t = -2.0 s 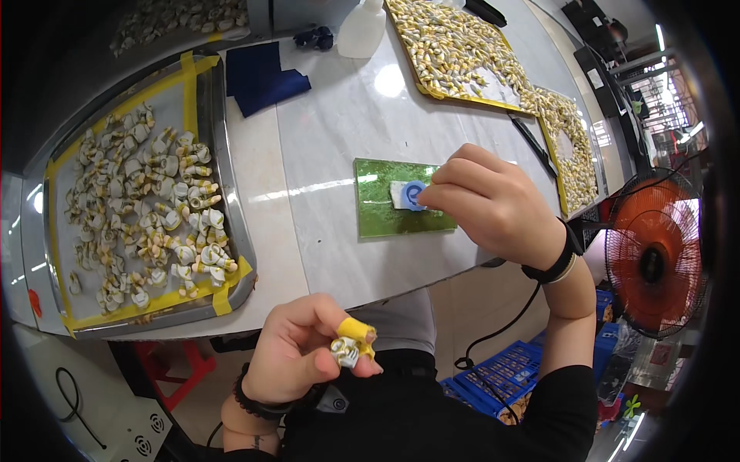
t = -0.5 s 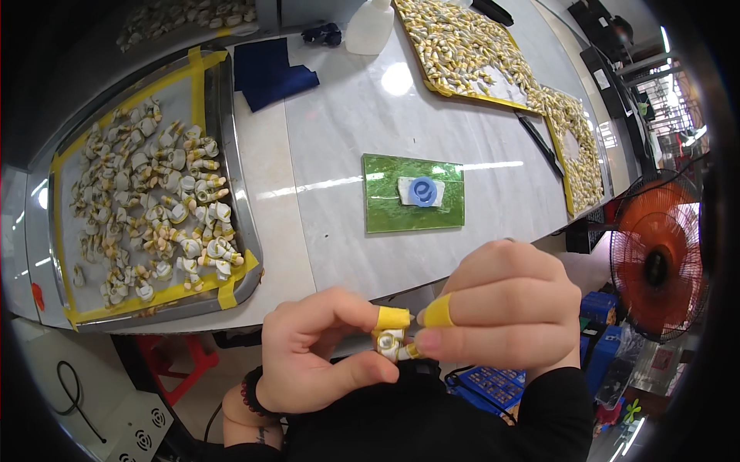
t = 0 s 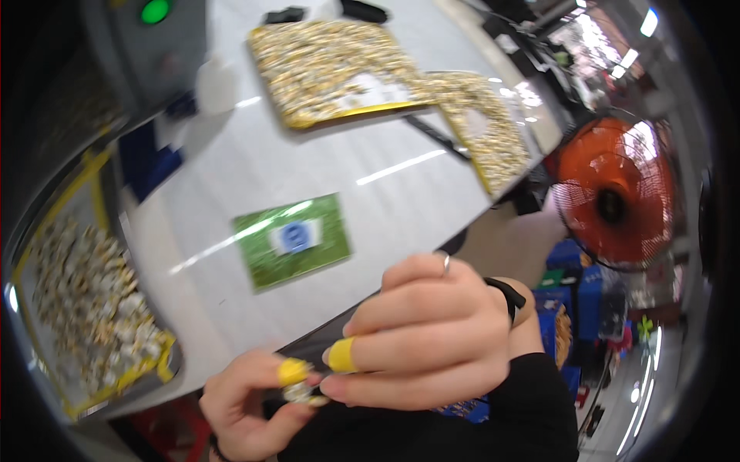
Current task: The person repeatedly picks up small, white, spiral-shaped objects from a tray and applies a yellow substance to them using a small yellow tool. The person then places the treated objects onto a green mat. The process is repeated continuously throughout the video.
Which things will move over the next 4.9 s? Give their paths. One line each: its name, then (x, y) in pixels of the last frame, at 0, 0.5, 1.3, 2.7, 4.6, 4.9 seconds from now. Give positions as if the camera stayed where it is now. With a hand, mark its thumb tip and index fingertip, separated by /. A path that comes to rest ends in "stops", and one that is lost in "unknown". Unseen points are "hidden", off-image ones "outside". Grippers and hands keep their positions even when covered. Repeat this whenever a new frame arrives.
white and gold figurine body: (298, 393) (244, 413) (242, 413) (254, 423) (293, 394) (299, 403)
small white and gold figurine arm: (317, 401) (254, 426) (255, 427) (271, 438) (309, 412) (305, 411)
small white and gold figurine arm: hidden (496, 109) (420, 169) hidden (298, 399) (315, 418)
left hand: (304, 407)/(280, 371) (249, 435)/(246, 385) (239, 437)/(247, 391) (263, 454)/(258, 404) (308, 390)/(275, 378) (309, 410)/(294, 387)
right hand: (365, 356)/(357, 360) (489, 116)/(491, 105) (428, 168)/(418, 163) (332, 229)/(323, 229) (314, 394)/(303, 390) (322, 416)/(307, 397)

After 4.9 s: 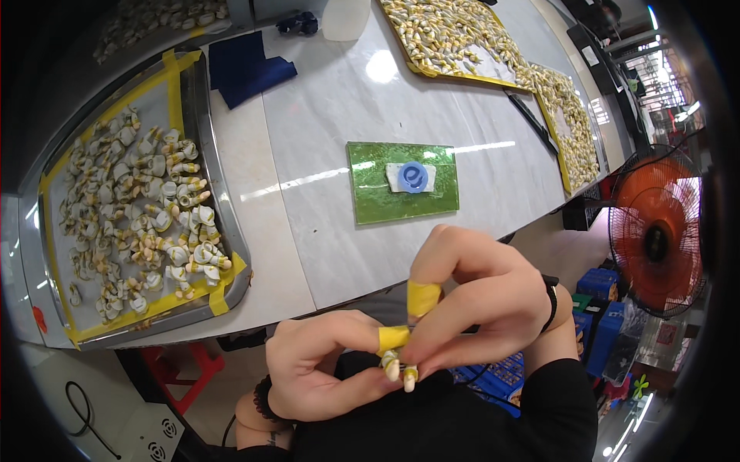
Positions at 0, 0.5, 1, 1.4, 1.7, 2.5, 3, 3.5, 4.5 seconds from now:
white and gold figurine body: (393, 359) (403, 364) (407, 362) (416, 371) (413, 366) (264, 340) hidden hidden hidden
white and gold figurine body: hidden hidden hidden hidden hidden hidden hidden (118, 76) (318, 357)
small white and gold figurine arm: (392, 370) (405, 372) (406, 372) (421, 378) (409, 377) (282, 358) hidden hidden hidden
small white and gold figurine arm: (409, 378) (423, 383) (422, 383) (434, 388) (422, 387) (289, 349) hidden hidden hidden
left hand: (396, 369)/(387, 340) (405, 375)/(399, 356) (407, 375)/(400, 352) (418, 381)/(411, 363) (413, 379)/(409, 355) (253, 335)/(248, 314) (123, 46)/(121, 27) (98, 82)/(119, 65) (330, 382)/(310, 332)
right hand: (420, 376)/(416, 351) (420, 379)/(423, 365) (427, 376)/(430, 358) (431, 382)/(431, 366) (432, 380)/(430, 360) (467, 335)/(473, 311) (497, 294)/(513, 271) (544, 113)/(544, 97) (494, 50)/(498, 59)

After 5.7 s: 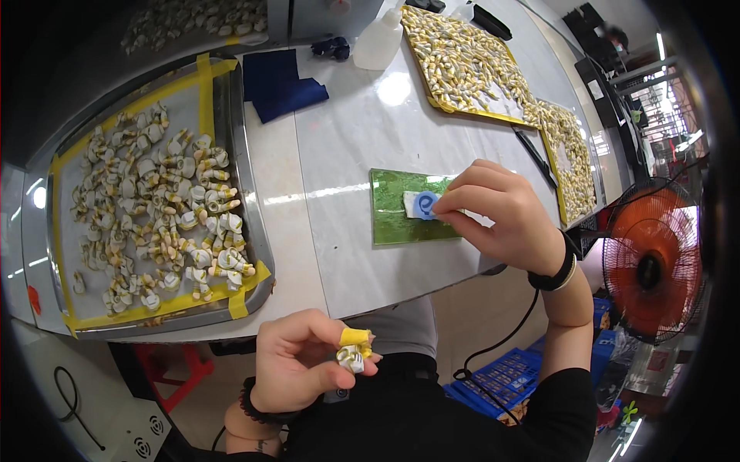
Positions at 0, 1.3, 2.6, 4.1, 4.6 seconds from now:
white and gold figurine body: (350, 358) (382, 356) (346, 365) (393, 373) (403, 377)
small white and gold figurine arm: (430, 211) (382, 351) (358, 374) (418, 378) (426, 382)
left hand: (345, 386)/(355, 338) (379, 368)/(391, 349) (358, 392)/(348, 342) (412, 381)/(395, 355) (414, 384)/(399, 360)
right hand: (448, 214)/(445, 207) (422, 352)/(411, 338) (573, 162)/(571, 152) (440, 341)/(447, 335) (428, 358)/(445, 357)

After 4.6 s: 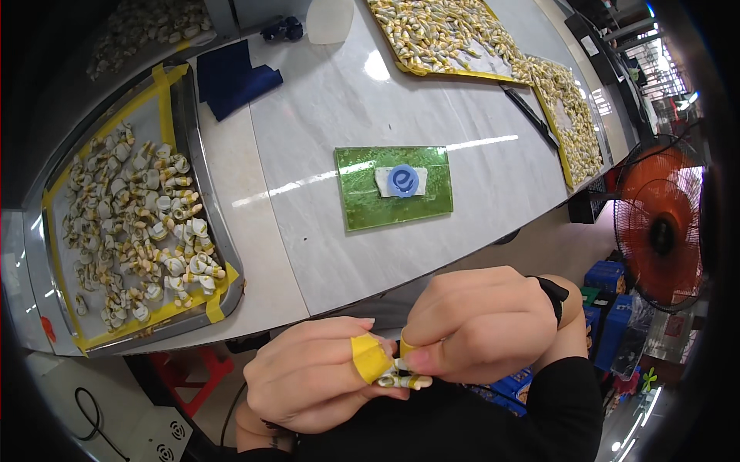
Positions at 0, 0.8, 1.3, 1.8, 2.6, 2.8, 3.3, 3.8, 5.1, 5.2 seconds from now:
white and gold figurine body: (388, 377) (376, 357) (394, 370) (401, 365) (329, 388) (108, 202) hidden hidden hidden hidden
white and gold figurine body: hidden hidden hidden hidden hidden hidden hidden (386, 396) (349, 353) (357, 357)
small white and gold figurine arm: (414, 381) (367, 380) (388, 378) (396, 369) (341, 406) hidden hidden hidden hidden hidden
small white and gold figurine arm: (402, 364) (390, 377) (407, 390) (412, 382) (344, 391) hidden hidden hidden hidden hidden
small white and gold figurine arm: hidden hidden hidden hidden hidden hidden hidden hidden (406, 294) (378, 345)
left hand: (404, 382)/(381, 359) (393, 373)/(378, 336) (397, 385)/(391, 365) (399, 383)/(398, 362) (312, 390)/(297, 365) (92, 224)/(83, 200) (108, 63)/(108, 52) (367, 398)/(409, 377) (313, 356)/(362, 340) (319, 357)/(368, 348)
right hand: (413, 358)/(429, 358) (422, 366)/(420, 348) (412, 382)/(414, 370) (424, 384)/(422, 366) (451, 389)/(446, 352) (498, 337)/(505, 291) (519, 285)/(536, 265) (480, 55)/(477, 45) (429, 273)/(422, 268) (407, 316)/(396, 317)

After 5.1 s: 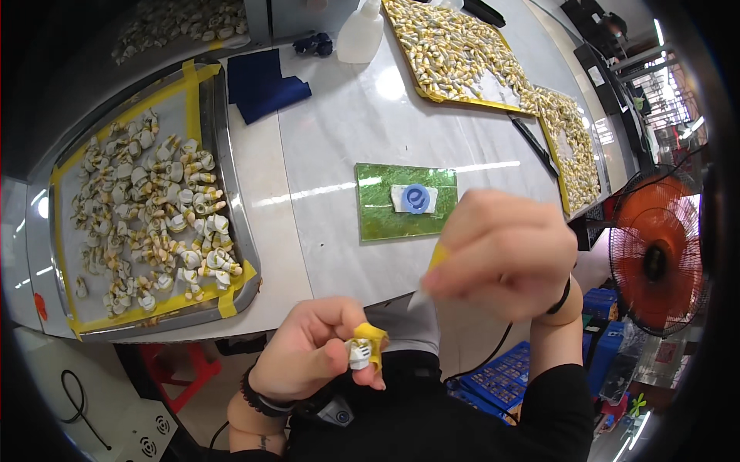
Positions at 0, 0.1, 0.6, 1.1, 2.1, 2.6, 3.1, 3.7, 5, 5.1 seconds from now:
white and gold figurine body: (360, 353) (367, 357) (378, 369) (385, 364) (322, 333) (318, 328) (318, 347) (334, 372) (401, 384) (399, 383)
small white and gold figurine arm: (417, 299) (391, 344) (377, 359) (405, 378) (328, 347) (326, 340) (331, 362) (357, 382) (425, 392) (424, 391)
small white and gold figurine arm: hidden hidden hidden hidden hidden (569, 138) (535, 154) (422, 205) (417, 370) (416, 368)
left hand: (328, 352)/(370, 343) (334, 353)/(375, 351) (354, 351)/(382, 363) (401, 402)/(379, 344) (331, 353)/(319, 309) (325, 349)/(317, 309) (330, 373)/(320, 326) (369, 392)/(335, 346) (417, 400)/(392, 361) (417, 397)/(392, 361)
right hand: (439, 281)/(435, 275) (418, 319)/(410, 318) (405, 342)/(392, 334) (437, 355)/(422, 349) (583, 144)/(584, 133) (571, 135)/(573, 131) (474, 210)/(466, 202) (444, 219)/(441, 213) (422, 362)/(432, 358) (424, 360)/(431, 355)

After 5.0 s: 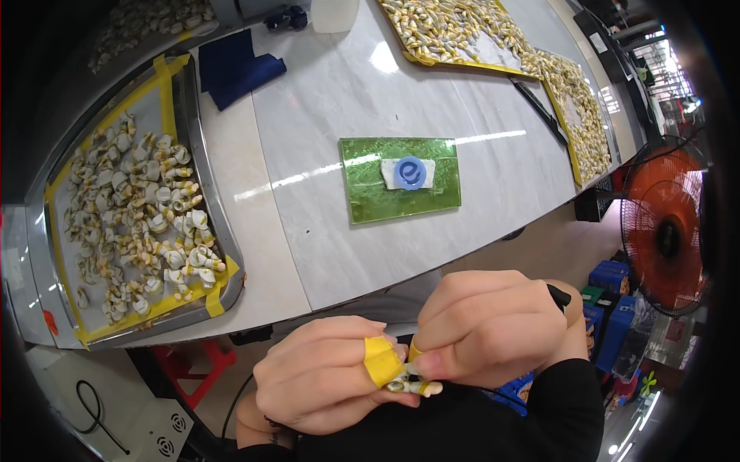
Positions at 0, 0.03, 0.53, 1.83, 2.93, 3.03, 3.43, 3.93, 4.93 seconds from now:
white and gold figurine body: (399, 381) (397, 380) (377, 358) (416, 362) hidden hidden hidden hidden hidden
white and gold figurine body: hidden hidden hidden hidden hidden hidden (344, 407) (305, 336) (360, 348)
small white and gold figurine arm: (425, 389) (425, 389) (365, 374) (419, 358) hidden hidden hidden hidden hidden
small white and gold figurine arm: (413, 370) (411, 368) (388, 377) (427, 378) hidden hidden hidden hidden hidden
left hand: (418, 396)/(387, 358) (418, 393)/(387, 358) (391, 377)/(373, 330) (411, 381)/(409, 361) (127, 41)/(120, 25) (117, 38)/(115, 29) (340, 411)/(338, 385) (294, 358)/(331, 315) (335, 349)/(372, 330)
right hand: (420, 360)/(428, 357) (421, 358)/(427, 355) (423, 369)/(426, 348) (425, 389)/(434, 361) (547, 269)/(557, 247) (571, 205)/(582, 190) (486, 33)/(486, 28) (477, 55)/(467, 50) (433, 235)/(426, 228)

